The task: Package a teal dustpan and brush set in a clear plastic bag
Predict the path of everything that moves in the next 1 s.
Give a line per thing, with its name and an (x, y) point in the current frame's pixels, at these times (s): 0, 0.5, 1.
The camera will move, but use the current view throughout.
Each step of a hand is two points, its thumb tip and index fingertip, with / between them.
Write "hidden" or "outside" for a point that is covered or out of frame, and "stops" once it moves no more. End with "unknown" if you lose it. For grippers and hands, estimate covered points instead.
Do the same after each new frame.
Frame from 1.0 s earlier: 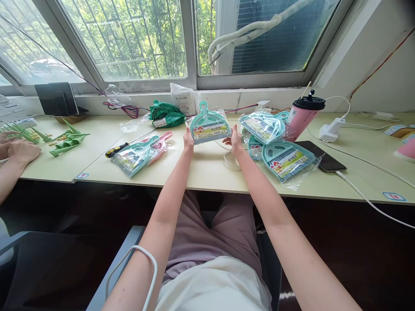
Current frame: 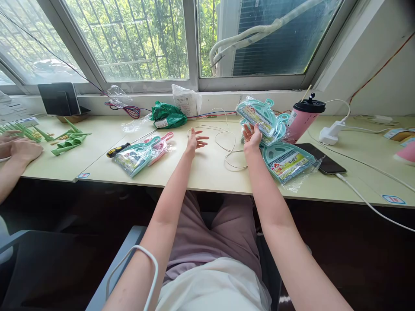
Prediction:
right hand: (256, 123)/(252, 123) (251, 125)/(243, 127) (242, 129)/(240, 119)

